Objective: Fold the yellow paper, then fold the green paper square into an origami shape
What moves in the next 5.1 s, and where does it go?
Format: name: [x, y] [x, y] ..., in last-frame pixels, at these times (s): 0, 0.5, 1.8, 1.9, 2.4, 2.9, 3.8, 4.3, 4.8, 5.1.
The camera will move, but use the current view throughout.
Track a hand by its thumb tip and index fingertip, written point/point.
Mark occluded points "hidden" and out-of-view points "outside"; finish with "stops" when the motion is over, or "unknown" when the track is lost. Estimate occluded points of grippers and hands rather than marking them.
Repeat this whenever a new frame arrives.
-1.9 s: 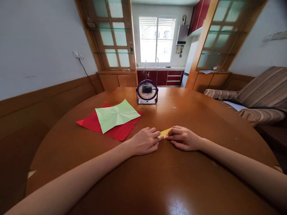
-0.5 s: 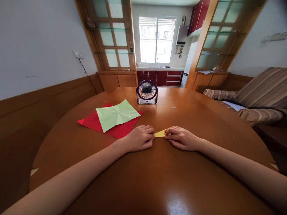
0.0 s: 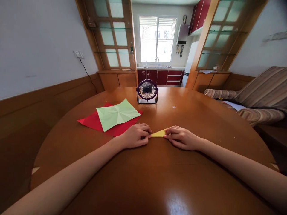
yellow folded paper: [162, 133] [163, 133] [163, 133] [163, 133] [163, 133] [164, 132] [164, 131] [164, 133] [164, 140] [164, 139]
left hand: [150, 137]/[152, 140] [152, 140]/[158, 139] [153, 139]/[152, 141] [151, 137]/[148, 141] [147, 135]/[142, 141] [151, 136]/[145, 139] [152, 135]/[151, 133] [153, 136]/[152, 136] [154, 136]/[154, 136] [155, 135]/[154, 137]
right hand: [171, 141]/[163, 139] [171, 141]/[164, 139] [171, 141]/[163, 139] [171, 141]/[164, 139] [173, 139]/[172, 142] [175, 134]/[172, 136] [175, 129]/[168, 121] [170, 137]/[167, 133] [166, 141]/[167, 140] [167, 138]/[169, 141]

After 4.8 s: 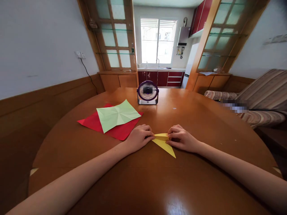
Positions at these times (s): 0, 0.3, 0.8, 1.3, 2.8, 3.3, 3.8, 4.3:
yellow folded paper: [165, 142] [165, 141] [165, 140] [165, 141] [165, 141] [164, 140] [165, 139] [179, 118]
left hand: [155, 137]/[155, 138] [156, 137]/[155, 139] [158, 138]/[158, 139] [158, 139]/[158, 139] [152, 139]/[154, 140] [149, 139]/[153, 140] [148, 137]/[150, 136] [147, 131]/[149, 128]
right hand: [167, 143]/[168, 142] [168, 140]/[170, 143] [165, 139]/[167, 141] [163, 138]/[163, 139] [165, 140]/[166, 141] [168, 140]/[169, 141] [168, 140]/[170, 142] [184, 119]/[184, 123]

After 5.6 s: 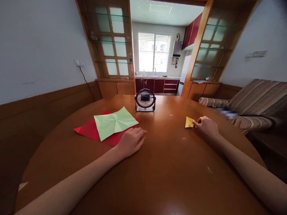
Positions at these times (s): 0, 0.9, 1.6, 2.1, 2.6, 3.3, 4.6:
green paper square: [116, 122] [116, 121] [135, 130] [139, 143] [146, 149] [146, 148] [147, 147]
left hand: [145, 137]/[146, 135] [127, 129]/[126, 123] [144, 139]/[141, 143] [141, 136]/[141, 131] [148, 143]/[148, 132] [146, 148]/[141, 128] [146, 146]/[140, 129]
right hand: [193, 121]/[198, 125] [154, 133]/[155, 133] [157, 139]/[149, 132] [161, 153]/[154, 147] [151, 140]/[148, 129] [151, 143]/[149, 129] [152, 142]/[151, 129]

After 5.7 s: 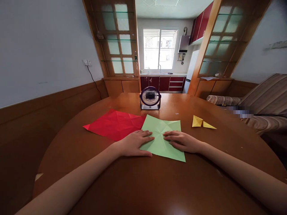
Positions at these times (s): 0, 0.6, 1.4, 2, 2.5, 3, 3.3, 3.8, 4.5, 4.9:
green paper square: [161, 136] [161, 134] [160, 130] [161, 130] [163, 130] [164, 128] [162, 117] [159, 128] [158, 131] [159, 131]
left hand: [151, 156]/[155, 138] [153, 146]/[155, 145] [153, 143]/[152, 143] [156, 149]/[154, 150] [154, 145]/[154, 143] [152, 137]/[151, 140] [146, 124]/[144, 126] [143, 121]/[140, 119] [143, 126]/[143, 126] [151, 133]/[154, 131]
right hand: [171, 144]/[163, 140] [175, 146]/[165, 138] [175, 148]/[164, 143] [179, 138]/[174, 142] [178, 132]/[176, 136] [177, 129]/[175, 130] [182, 122]/[183, 110] [179, 126]/[178, 116] [176, 131]/[173, 130] [174, 133]/[170, 133]

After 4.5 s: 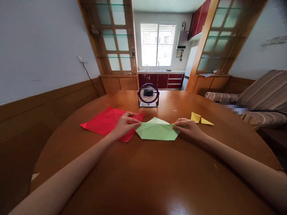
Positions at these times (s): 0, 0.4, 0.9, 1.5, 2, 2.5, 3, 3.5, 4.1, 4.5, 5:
green paper square: [157, 128] [157, 128] [153, 126] [154, 127] [155, 126] [156, 124] [156, 123] [158, 121] [159, 123] [159, 123] [159, 126]
left hand: [141, 124]/[141, 123] [149, 130]/[152, 129] [149, 129]/[150, 131] [150, 132]/[152, 134] [147, 131]/[143, 134] [141, 126]/[139, 127] [132, 122]/[132, 124] [131, 117]/[132, 113] [130, 116]/[131, 115] [131, 116]/[132, 117] [131, 121]/[131, 118]
right hand: [174, 127]/[171, 127] [172, 129]/[168, 130] [172, 131]/[167, 131] [173, 133]/[167, 132] [173, 133]/[169, 133] [175, 130]/[172, 130] [178, 127]/[174, 127] [182, 115]/[182, 111] [183, 113]/[183, 109] [182, 114]/[182, 112] [180, 116]/[180, 113]

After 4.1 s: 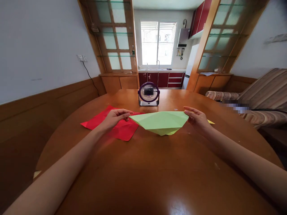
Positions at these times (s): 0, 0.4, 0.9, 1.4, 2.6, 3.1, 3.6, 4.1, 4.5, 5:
green paper square: [160, 121] [160, 122] [160, 124] [160, 122] [160, 126] [163, 129] stops
left hand: [131, 114]/[132, 114] [132, 115]/[133, 116] [132, 120]/[131, 117] [130, 115]/[132, 113] [140, 129]/[140, 126] [144, 140]/[141, 143] [146, 133]/[149, 134] [148, 135]/[156, 130] [151, 137]/[157, 132] [147, 140]/[154, 141]
right hand: [184, 111]/[184, 108] [183, 113]/[183, 110] [182, 115]/[181, 111] [184, 112]/[183, 108] [169, 139]/[163, 125] [172, 138]/[170, 139] [172, 136]/[164, 133] [171, 144]/[166, 135] [171, 142]/[165, 134] [171, 143]/[163, 137]

